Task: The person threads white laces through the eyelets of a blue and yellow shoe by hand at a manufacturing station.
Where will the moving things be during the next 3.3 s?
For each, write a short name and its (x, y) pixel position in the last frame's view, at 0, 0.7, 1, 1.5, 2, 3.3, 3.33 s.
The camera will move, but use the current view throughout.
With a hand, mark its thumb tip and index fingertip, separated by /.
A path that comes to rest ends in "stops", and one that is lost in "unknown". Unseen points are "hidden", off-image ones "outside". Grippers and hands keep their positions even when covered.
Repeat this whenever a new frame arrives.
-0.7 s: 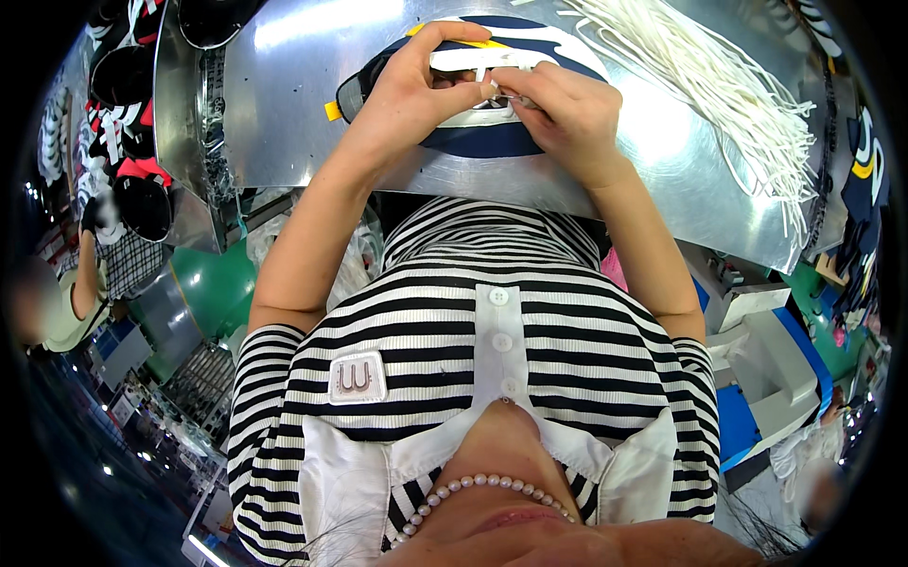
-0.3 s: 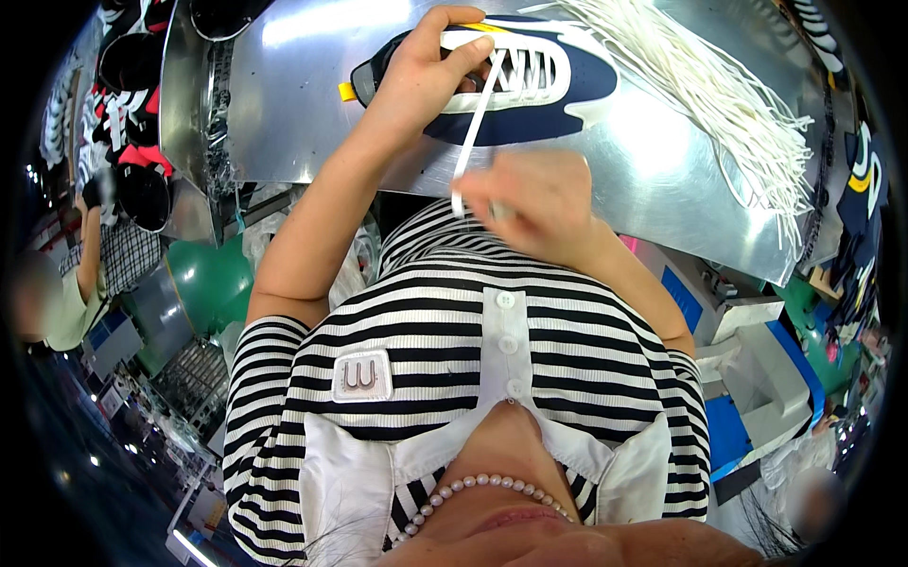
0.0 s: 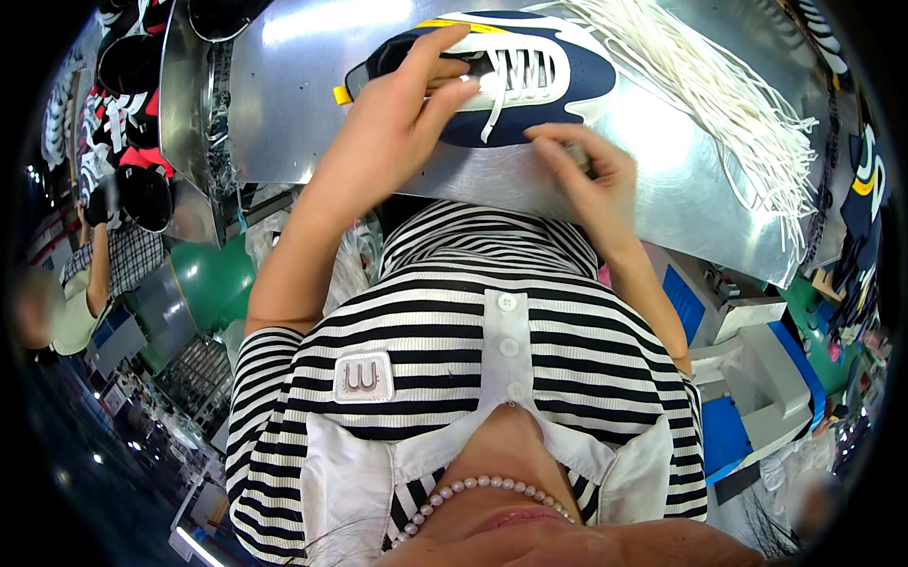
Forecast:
blue and yellow shoe upper: (482, 78) (474, 77) (472, 78) (472, 83) (474, 93) (186, 58) (188, 60)
white shoelace: (511, 74) (502, 64) (505, 69) (508, 74) (517, 84) (186, 68) (191, 68)
left hand: (471, 83)/(466, 41) (481, 107)/(470, 83) (480, 106)/(469, 83) (482, 119)/(478, 92) (484, 135)/(489, 107) (239, 16)/(225, 18) (247, 6)/(232, 12)
right hand: (524, 149)/(521, 133) (506, 87)/(515, 77) (518, 134)/(532, 121) (515, 122)/(527, 111) (591, 106)/(593, 87) (586, 58)/(608, 57) (584, 60)/(608, 58)

